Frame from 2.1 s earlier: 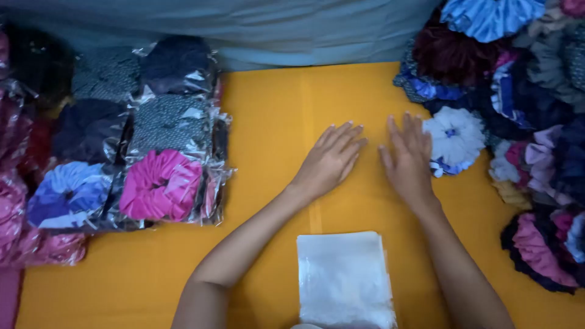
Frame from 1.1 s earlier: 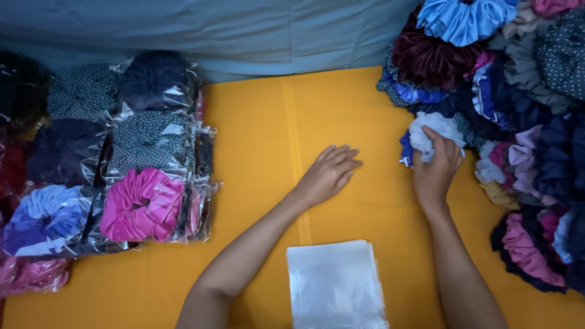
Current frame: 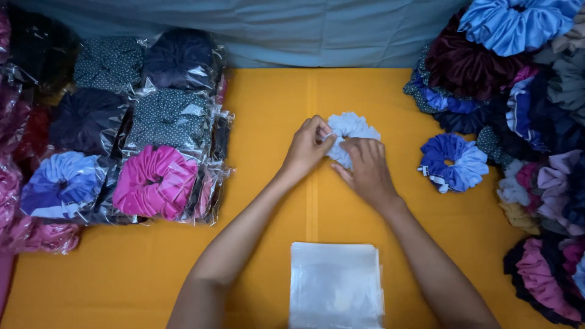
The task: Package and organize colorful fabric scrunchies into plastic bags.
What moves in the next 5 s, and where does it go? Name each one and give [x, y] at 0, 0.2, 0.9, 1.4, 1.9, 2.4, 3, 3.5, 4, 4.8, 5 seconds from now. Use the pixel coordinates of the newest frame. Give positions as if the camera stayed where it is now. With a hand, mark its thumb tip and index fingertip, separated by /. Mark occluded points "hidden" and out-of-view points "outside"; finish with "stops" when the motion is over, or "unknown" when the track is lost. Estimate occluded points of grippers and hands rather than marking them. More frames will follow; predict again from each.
left hand: [334, 137]/[329, 132] [324, 144]/[319, 139] [331, 150]/[331, 148] [332, 155]/[337, 151] [332, 155]/[337, 150] [332, 161]/[341, 146] [335, 163]/[341, 150] [331, 167]/[343, 149] [339, 171]/[342, 154] [335, 164]/[339, 155] [338, 162]/[337, 155]
right hand: [333, 165]/[341, 145] [354, 159]/[345, 153] [361, 154]/[357, 152] [361, 157]/[360, 153] [351, 157]/[357, 158] [342, 164]/[346, 147] [346, 164]/[349, 160] [340, 173]/[347, 158] [349, 170]/[345, 146] [344, 169]/[349, 163] [352, 160]/[360, 162]

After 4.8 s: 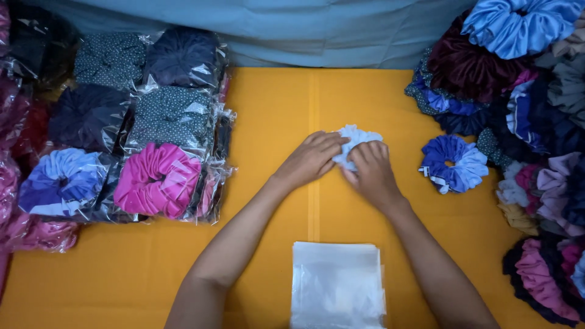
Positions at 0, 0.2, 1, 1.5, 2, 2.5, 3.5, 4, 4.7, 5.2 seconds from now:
left hand: [336, 163]/[341, 154] [340, 161]/[338, 154] [342, 165]/[338, 157] [336, 161]/[340, 154] [332, 159]/[339, 152] [331, 161]/[348, 144] [342, 161]/[338, 156] [336, 155]/[333, 154] [335, 159]/[337, 157] [327, 152]/[336, 152]
right hand: [345, 168]/[350, 162] [354, 160]/[362, 162] [360, 157]/[365, 151] [362, 159]/[368, 157] [353, 162]/[359, 156] [348, 164]/[353, 151] [361, 160]/[366, 158] [352, 163]/[356, 163] [365, 185]/[360, 174] [350, 258]/[350, 250]

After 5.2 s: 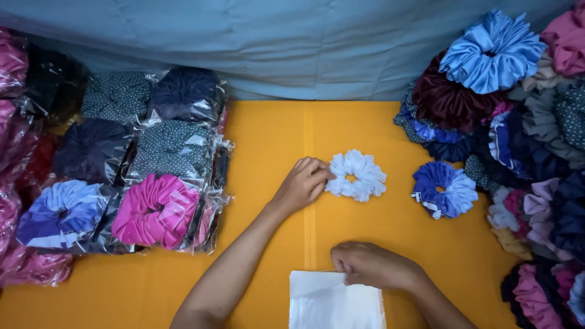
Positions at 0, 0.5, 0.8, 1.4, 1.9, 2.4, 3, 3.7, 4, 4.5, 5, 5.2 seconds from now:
pale blue scrunchie: [356, 176] [359, 176] [352, 177] [352, 177] [354, 179] [369, 178] [392, 176] [327, 213] [328, 218] [330, 207] [348, 197] [351, 195]
clear plastic bag: [335, 300] [334, 288] [334, 255] [333, 197] [322, 171] [316, 177] [321, 176] [321, 169] [321, 169] [321, 170] [327, 159] [335, 158]
left hand: [323, 177]/[332, 178] [337, 180]/[344, 180] [334, 241]/[342, 227] [313, 171]/[313, 148] [298, 157]/[293, 135] [321, 190]/[324, 182] [322, 202]/[321, 189] [323, 185]/[324, 180] [325, 181]/[323, 179] [325, 182]/[324, 178] [333, 189]/[339, 175] [338, 183]/[336, 181]
right hand: [348, 282]/[348, 274] [343, 269]/[346, 270] [349, 237]/[351, 237] [366, 169]/[358, 162] [375, 191]/[360, 184] [361, 189]/[362, 183] [389, 191]/[387, 184] [325, 233]/[327, 226] [325, 235]/[327, 226] [338, 217]/[324, 204] [352, 194]/[365, 168] [354, 190]/[369, 162]

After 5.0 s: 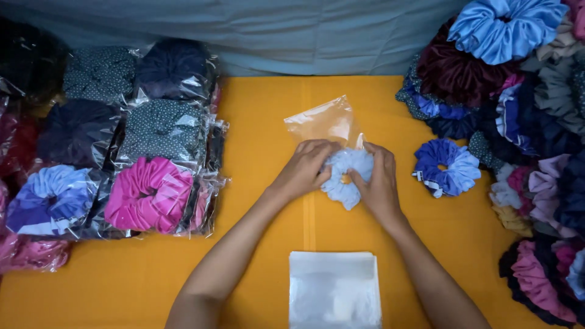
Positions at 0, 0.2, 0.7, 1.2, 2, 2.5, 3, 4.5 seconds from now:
pale blue scrunchie: [346, 176] [349, 175] [351, 172] [351, 171] [355, 168] [351, 166] [351, 164] [355, 155]
clear plastic bag: [324, 137] [333, 136] [339, 134] [343, 128] [349, 136] [351, 139] [350, 142] [355, 144]
left hand: [331, 168]/[337, 153] [336, 162]/[334, 161] [325, 153]/[314, 145] [329, 162]/[330, 152] [334, 165]/[330, 144] [330, 159]/[325, 145] [334, 160]/[322, 146] [334, 159]/[334, 137]
right hand: [350, 173]/[364, 146] [352, 169]/[369, 140] [357, 164]/[370, 140] [357, 164]/[367, 149] [377, 159]/[376, 145] [373, 160]/[378, 155] [372, 162]/[376, 155] [351, 173]/[346, 151]

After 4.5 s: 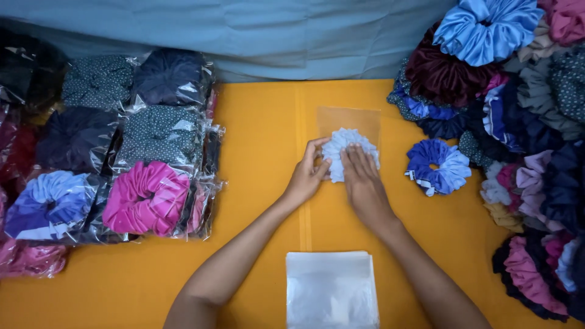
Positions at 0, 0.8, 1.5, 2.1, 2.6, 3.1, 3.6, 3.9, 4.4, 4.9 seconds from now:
pale blue scrunchie: [349, 154] [347, 133] [346, 133] [353, 135] stops
left hand: [329, 159]/[329, 138] [328, 173]/[329, 139] [327, 174]/[330, 141] [361, 136]/[358, 117] [359, 144]/[360, 118] [364, 150]/[366, 126] [366, 154]/[366, 126] [359, 152]/[367, 130] [355, 154]/[367, 132] [353, 156]/[367, 134]
right hand: [346, 172]/[341, 151] [345, 158]/[334, 123] [331, 147]/[327, 121] [326, 167]/[326, 137] [337, 164]/[334, 137] [339, 173]/[340, 156] [337, 174]/[340, 153] [340, 183]/[333, 157] [388, 156]/[393, 146] [386, 158]/[383, 150]

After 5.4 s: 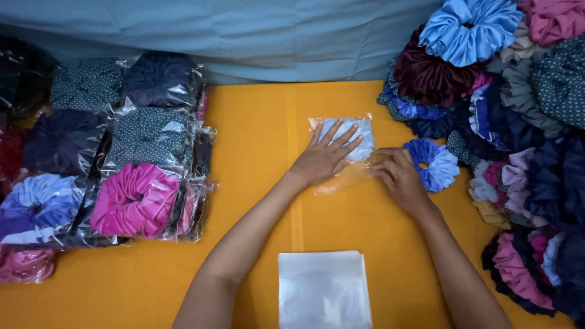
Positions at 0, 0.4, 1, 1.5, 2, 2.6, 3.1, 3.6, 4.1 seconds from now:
pale blue scrunchie: [346, 140] [346, 140] [349, 138] [352, 137] [352, 137] [353, 135] [340, 147] [341, 151] [343, 153]
clear plastic bag: [343, 152] [342, 145] [349, 138] [352, 137] [352, 137] [353, 135] [340, 147] [341, 151] [343, 153]
left hand: [350, 161]/[362, 139] [345, 167]/[360, 149] [328, 160]/[330, 158] [328, 151]/[322, 139] [325, 148]/[333, 143] [329, 153]/[333, 137] [313, 131]/[310, 138] [340, 151]/[335, 129] [339, 151]/[333, 127]
right hand: [374, 173]/[372, 168] [368, 161]/[368, 156] [374, 153]/[372, 151] [379, 151]/[391, 140] [379, 153]/[369, 142] [376, 157]/[372, 138] [362, 134]/[367, 138] [356, 140]/[364, 143] [353, 141]/[362, 141]

